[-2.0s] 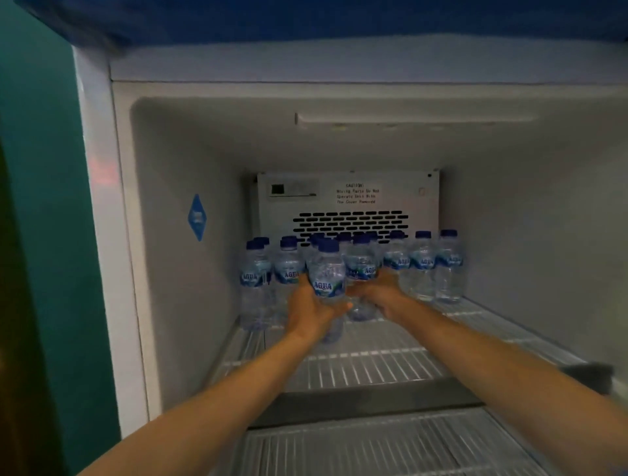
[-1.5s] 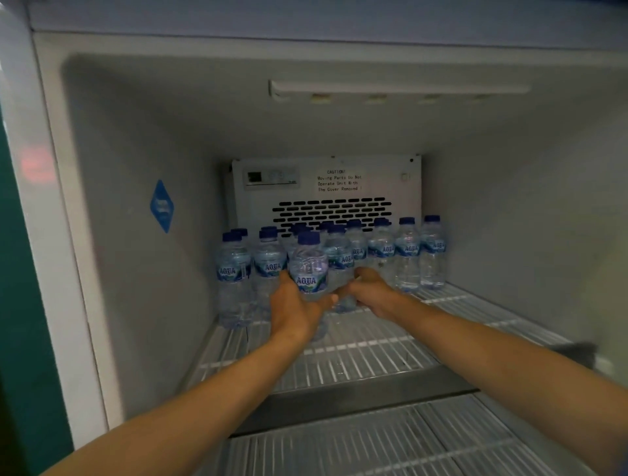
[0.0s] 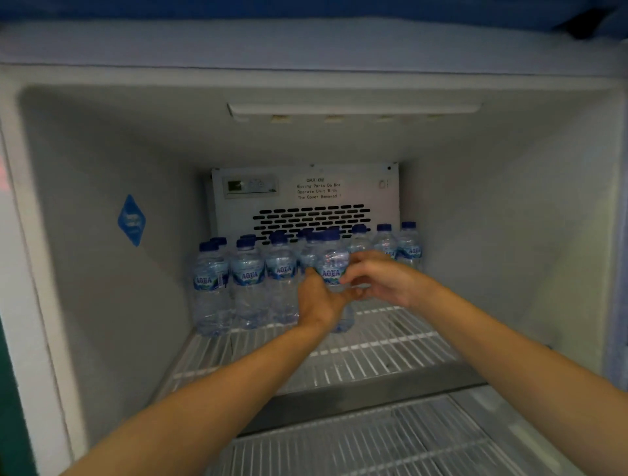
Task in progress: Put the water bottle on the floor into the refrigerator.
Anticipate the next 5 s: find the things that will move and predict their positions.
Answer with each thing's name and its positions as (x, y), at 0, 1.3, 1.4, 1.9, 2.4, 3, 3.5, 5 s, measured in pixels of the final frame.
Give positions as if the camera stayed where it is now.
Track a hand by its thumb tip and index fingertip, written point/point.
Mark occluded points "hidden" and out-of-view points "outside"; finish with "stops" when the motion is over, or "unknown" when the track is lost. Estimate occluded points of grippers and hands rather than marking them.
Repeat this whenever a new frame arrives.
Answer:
small blue-capped water bottle: (334, 279) (349, 271) stops
left hand: (365, 288)/(334, 265) (378, 345)/(361, 320) (378, 345)/(360, 320) (377, 344)/(361, 320) (299, 356)/(304, 344) unknown
right hand: (338, 284)/(341, 272) (339, 285)/(348, 266) (339, 284)/(349, 267) (341, 286)/(348, 266) (335, 336)/(339, 318) unknown

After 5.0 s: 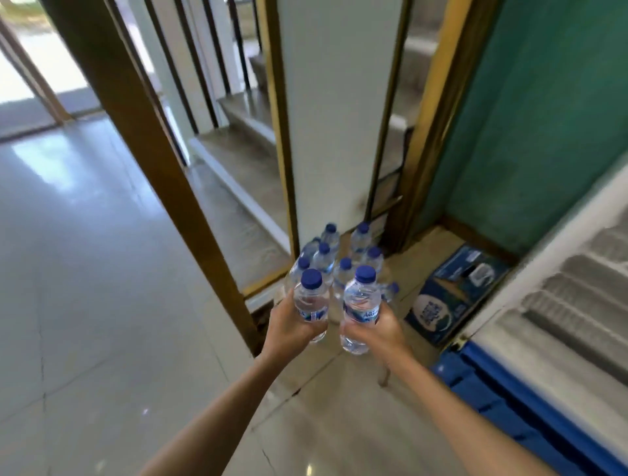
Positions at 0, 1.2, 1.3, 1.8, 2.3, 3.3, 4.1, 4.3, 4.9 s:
small blue-capped water bottle: (312, 305) hidden hidden hidden hidden hidden outside outside hidden

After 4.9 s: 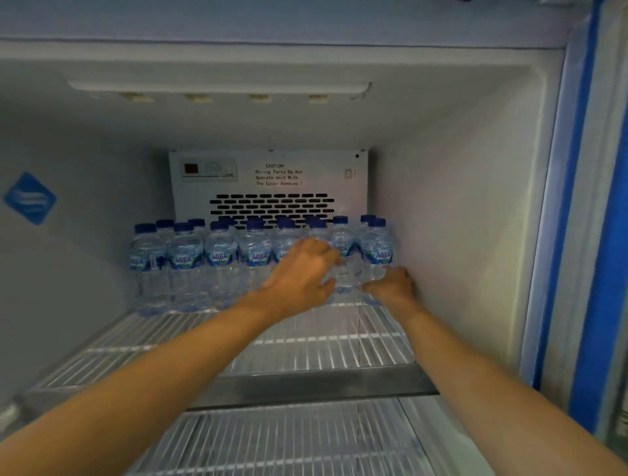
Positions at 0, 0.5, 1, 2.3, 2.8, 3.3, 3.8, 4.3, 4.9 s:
left hand: (332, 278)/(336, 258) (165, 376)/(178, 363) unknown
right hand: (359, 287)/(382, 277) (270, 342)/(274, 346) unknown

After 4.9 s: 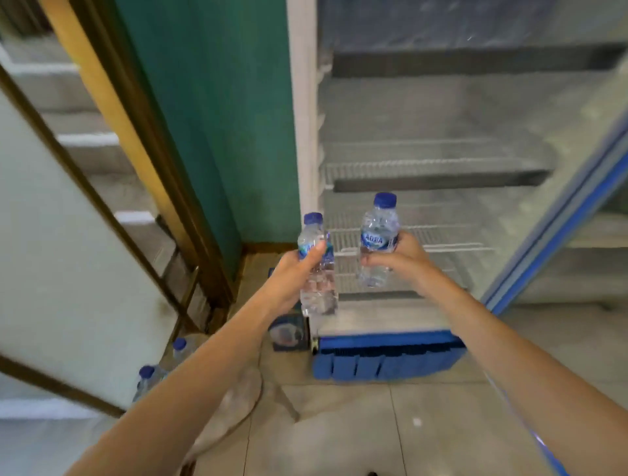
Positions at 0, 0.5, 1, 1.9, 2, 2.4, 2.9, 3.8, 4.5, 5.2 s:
small blue-capped water bottle: (379, 239) outside outside outside outside outside stops
small blue-capped water bottle: (316, 264) outside outside (476, 4) (477, 5) (478, 3) outside outside outside outside
left hand: (328, 248)/(335, 255) outside outside (496, 23)/(475, 4) (495, 24)/(475, 6) (497, 20)/(475, 3) (501, 15)/outside (514, 15)/outside (548, 20)/(527, 3) (542, 37)/(522, 14)
right hand: (362, 264)/(364, 242) (534, 19)/outside (523, 7)/outside (493, 23)/outside (492, 23)/outside (495, 24)/outside (498, 25)/(520, 6) (519, 19)/(536, 6) (551, 6)/(544, 9) (549, 13)/(546, 21)

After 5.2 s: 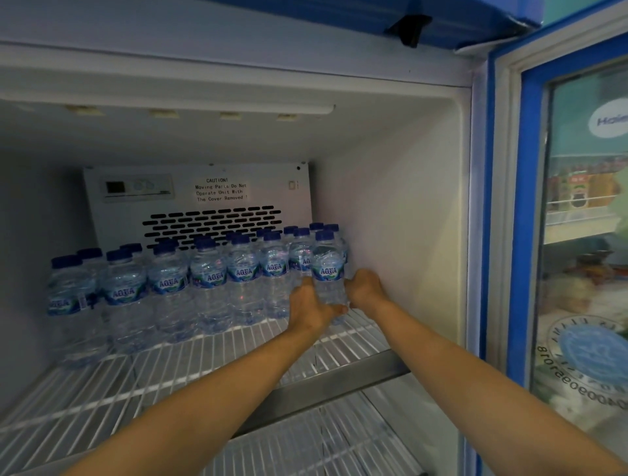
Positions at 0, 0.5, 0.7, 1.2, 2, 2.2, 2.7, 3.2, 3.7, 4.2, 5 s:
small blue-capped water bottle: (329, 275) (345, 270) stops
left hand: (346, 310)/(321, 286) (361, 316)/(337, 287) (352, 340)/(326, 319) (339, 348)/(326, 319) (338, 348)/(330, 325) (314, 353)/(307, 336) outside unknown
right hand: (346, 282)/(345, 293) (333, 285)/(340, 276) (336, 284)/(346, 281) (342, 286)/(348, 279) (343, 290)/(350, 290) (346, 307)/(353, 311) outside unknown

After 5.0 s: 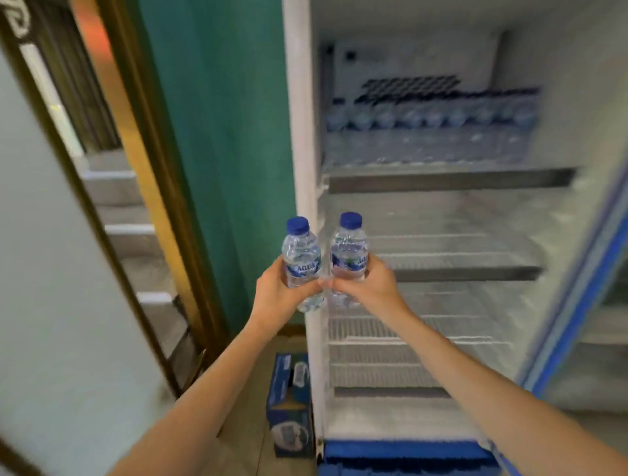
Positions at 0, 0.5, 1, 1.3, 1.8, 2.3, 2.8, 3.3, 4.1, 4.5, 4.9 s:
small blue-capped water bottle: (303, 264) (429, 120) (451, 126) (452, 133) (452, 134) (459, 133) (462, 131) (460, 132) (457, 132) (457, 132) hidden
small blue-capped water bottle: (348, 259) (488, 107) (485, 117) (485, 128) (485, 130) (487, 130) (487, 129) (487, 130) (486, 130) (486, 130) hidden
left hand: (327, 284)/(306, 258) (446, 138)/(432, 126) (468, 134)/(441, 126) (466, 144)/(453, 137) (464, 158)/(439, 145) (471, 153)/(448, 146) (473, 152)/(446, 141) (467, 155)/(448, 145) (456, 154)/(446, 150) (339, 180)/(348, 171) (166, 424)/(176, 411)
right hand: (328, 285)/(340, 260) (455, 130)/(472, 113) (461, 136)/(472, 123) (461, 145)/(474, 130) (469, 152)/(479, 145) (465, 152)/(489, 137) (468, 153)/(493, 135) (472, 150)/(489, 139) (482, 149)/(486, 150) (367, 167)/(363, 166) (234, 378)/(232, 372)

